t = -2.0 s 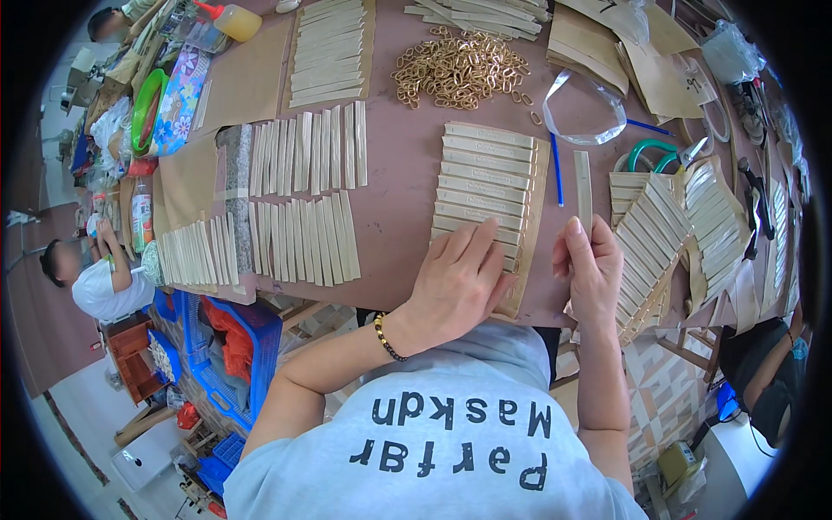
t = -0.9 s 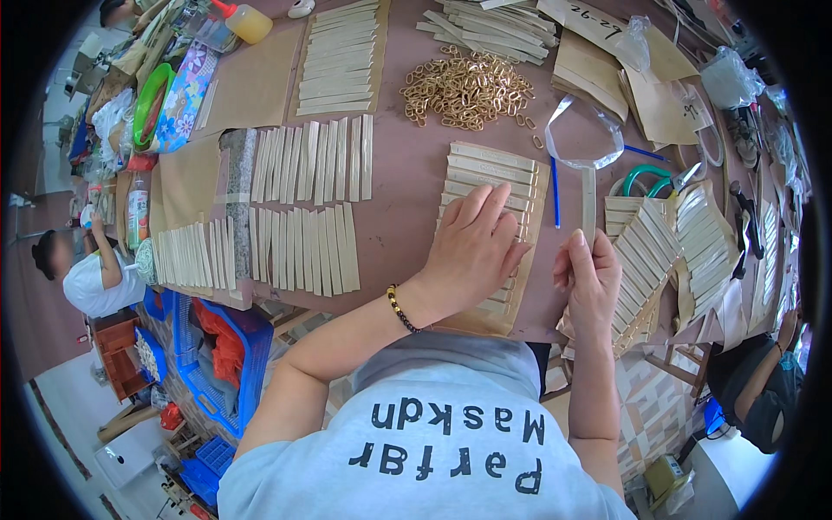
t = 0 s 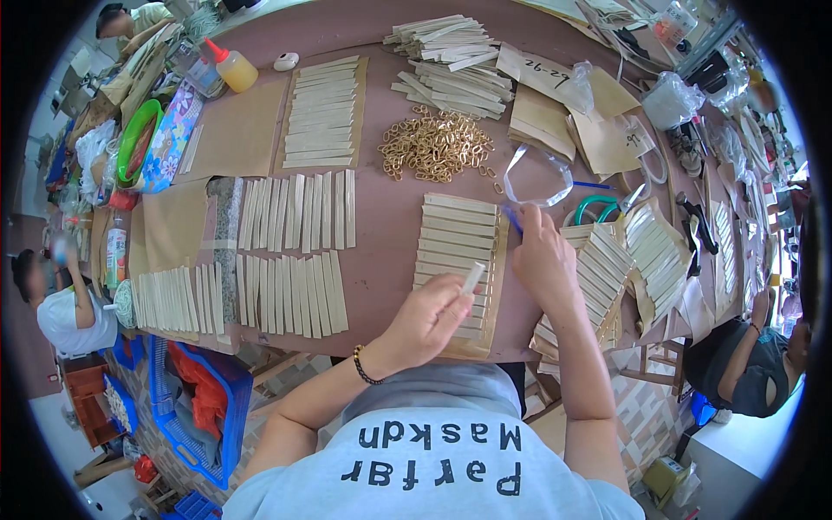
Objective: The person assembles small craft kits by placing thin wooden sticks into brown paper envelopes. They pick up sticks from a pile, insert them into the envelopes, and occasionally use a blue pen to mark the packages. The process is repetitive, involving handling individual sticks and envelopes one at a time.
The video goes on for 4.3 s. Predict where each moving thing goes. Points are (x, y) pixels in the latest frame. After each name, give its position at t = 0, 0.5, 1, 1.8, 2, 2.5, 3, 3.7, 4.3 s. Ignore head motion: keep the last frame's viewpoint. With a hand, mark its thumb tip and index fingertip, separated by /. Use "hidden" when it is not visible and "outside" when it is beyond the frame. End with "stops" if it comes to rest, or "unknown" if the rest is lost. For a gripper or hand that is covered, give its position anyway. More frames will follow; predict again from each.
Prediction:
thin beige strip: (469, 283) (475, 288) (459, 278) (452, 318) (433, 313) (404, 180) (426, 176) (514, 283) (538, 324)
blue pen: (514, 221) (536, 271) (533, 273) (497, 215) (486, 205) (479, 216) (497, 278) (633, 247) (666, 233)
brown paper sheet with ringed strips: (459, 270) (459, 270) (459, 270) (456, 275) (459, 272) (458, 270) (457, 312) (589, 292) (596, 296)
left hand: (467, 302)/(467, 309) (472, 309)/(482, 286) (465, 300)/(479, 283) (456, 339)/(453, 344) (441, 333)/(438, 337) (425, 203)/(429, 199) (437, 187)/(441, 195) (521, 316)/(514, 301) (538, 358)/(541, 336)
right hand: (530, 245)/(530, 215) (541, 275)/(533, 249) (520, 262)/(514, 266) (483, 222)/(485, 200) (473, 224)/(474, 198) (475, 228)/(471, 210) (493, 290)/(482, 268) (616, 252)/(623, 232) (655, 237)/(652, 230)

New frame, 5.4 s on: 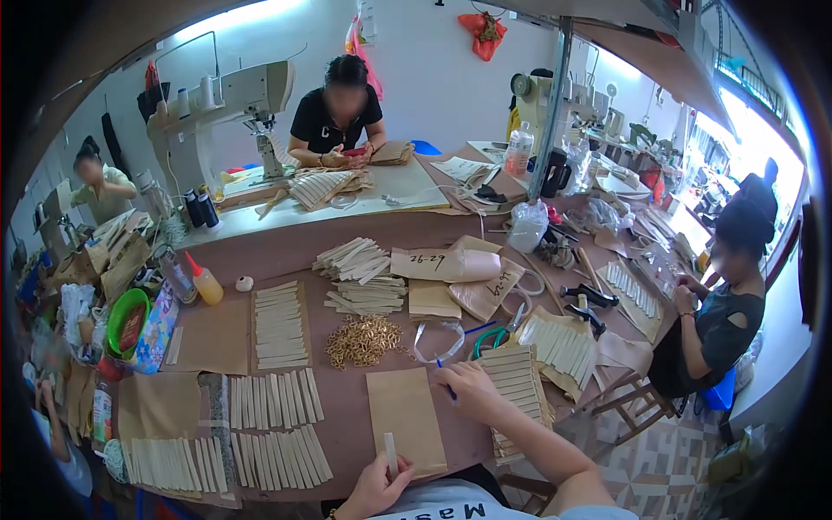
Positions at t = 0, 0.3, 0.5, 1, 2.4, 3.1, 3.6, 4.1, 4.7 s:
thin beige strip: (391, 456) (379, 456) (377, 434) (371, 424) (427, 383) (407, 408) (401, 411) (382, 400) (382, 416)
blue pen: (446, 380) (430, 362) (437, 365) stops
small gold metal ring: hidden hidden hidden hidden hidden hidden (335, 357) (368, 407) (369, 424)
left hand: (411, 473)/(402, 466) (401, 469)/(392, 461) (396, 448)/(394, 444) (386, 435)/(388, 425) (363, 403)/(358, 393) (328, 360)/(323, 361) (333, 361)/(332, 359) (366, 417)/(371, 407) (366, 429)/(368, 424)
right hand: (442, 386)/(437, 376) (428, 381)/(424, 365) (391, 418)/(384, 416) (375, 422)/(368, 421) (428, 373)/(423, 375) (405, 399)/(399, 401) (397, 403)/(391, 406) (372, 409)/(377, 400) (372, 424)/(372, 414)

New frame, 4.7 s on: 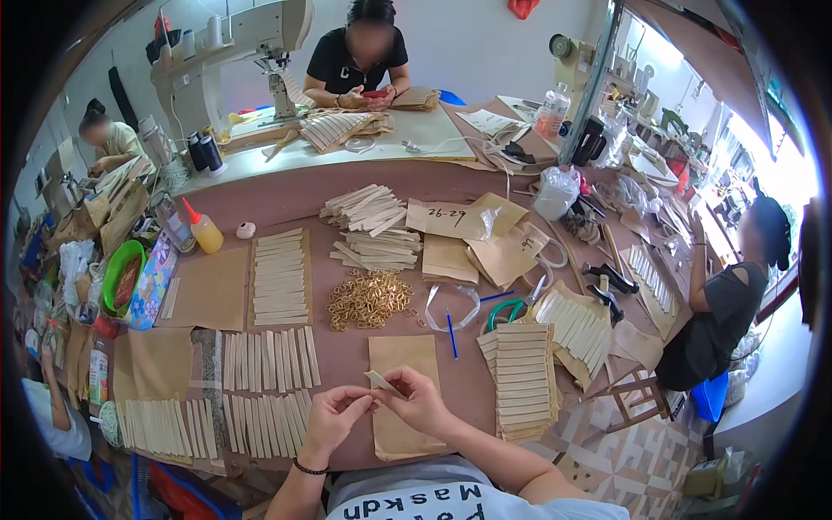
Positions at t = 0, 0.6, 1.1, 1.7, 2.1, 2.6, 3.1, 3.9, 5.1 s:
thin beige strip: (386, 386) (387, 383) (375, 388) (379, 390) (378, 391) (374, 391) (376, 402) (379, 409) (406, 368)
left hand: (368, 399)/(370, 393) (363, 393)/(363, 390) (358, 388)/(353, 385) (363, 390)/(358, 388) (365, 393)/(360, 389) (369, 397)/(365, 395) (368, 411)/(364, 404) (375, 417)/(362, 413) (392, 405)/(388, 388)
right hand: (375, 394)/(377, 383) (394, 394)/(393, 388) (388, 396)/(389, 392) (389, 396)/(392, 393) (388, 398)/(392, 395) (383, 398)/(387, 393) (388, 407)/(386, 399) (389, 415)/(387, 408) (411, 372)/(408, 368)

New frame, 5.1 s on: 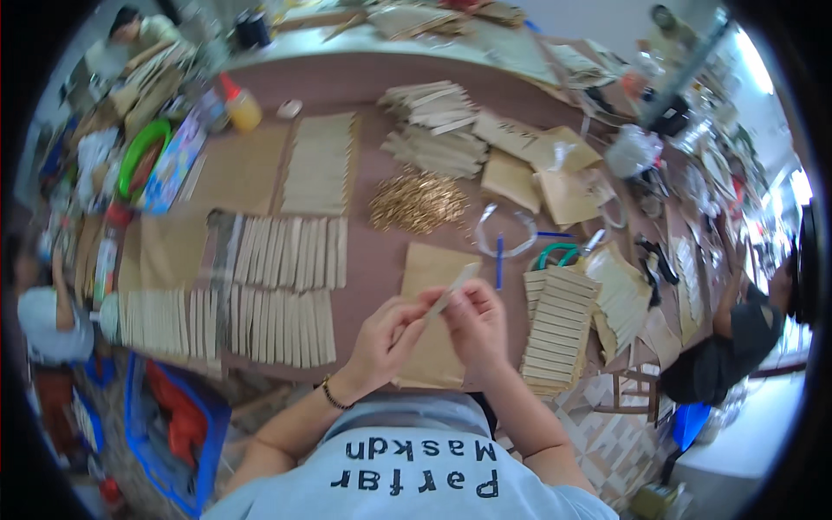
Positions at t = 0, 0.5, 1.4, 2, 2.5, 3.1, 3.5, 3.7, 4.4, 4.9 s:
thin beige strip: (451, 290) (441, 265) (433, 264) (437, 265) stops
small bunch of beige strips: (192, 177) (192, 177) (192, 177) (192, 177) (192, 177) (192, 177) (200, 176) (197, 165) (288, 220) (427, 297)
left hand: (422, 327)/(421, 306) (432, 323)/(427, 284) (430, 318)/(418, 281) (430, 316)/(417, 280) (431, 321)/(419, 281) (244, 203)/(222, 194) (217, 183)/(191, 188) (204, 182)/(184, 181) (346, 303)/(348, 292) (389, 275)/(394, 243)
right hand: (453, 295)/(449, 289) (444, 263)/(446, 270) (445, 266)/(447, 272) (466, 270)/(471, 267) (456, 307)/(450, 262) (439, 312)/(428, 279) (428, 322)/(422, 292) (412, 318)/(401, 288) (380, 302)/(370, 277) (424, 312)/(415, 316)

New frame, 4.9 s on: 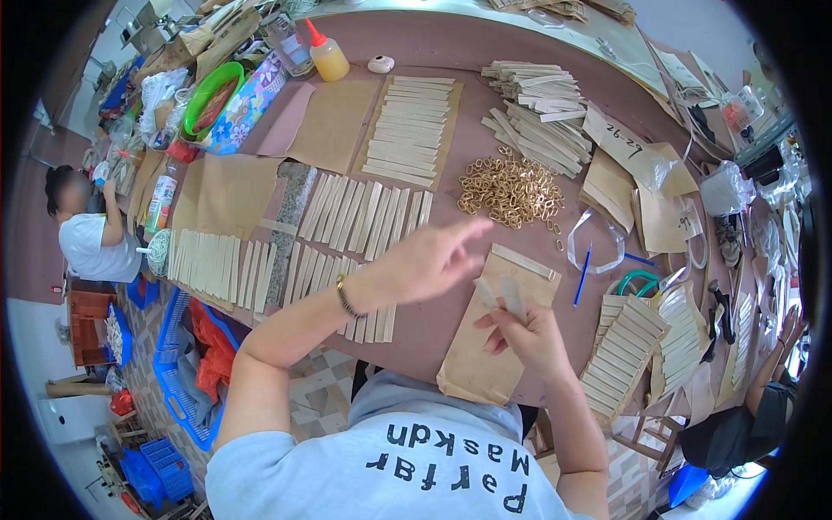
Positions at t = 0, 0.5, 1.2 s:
small bunch of beige strips: (504, 298) (530, 288) (514, 300)
left hand: (470, 264)/(482, 232) (471, 230)/(464, 226) (478, 284)/(475, 278)
right hand: (496, 312)/(485, 312) (514, 297)/(507, 285) (501, 301)/(503, 296)

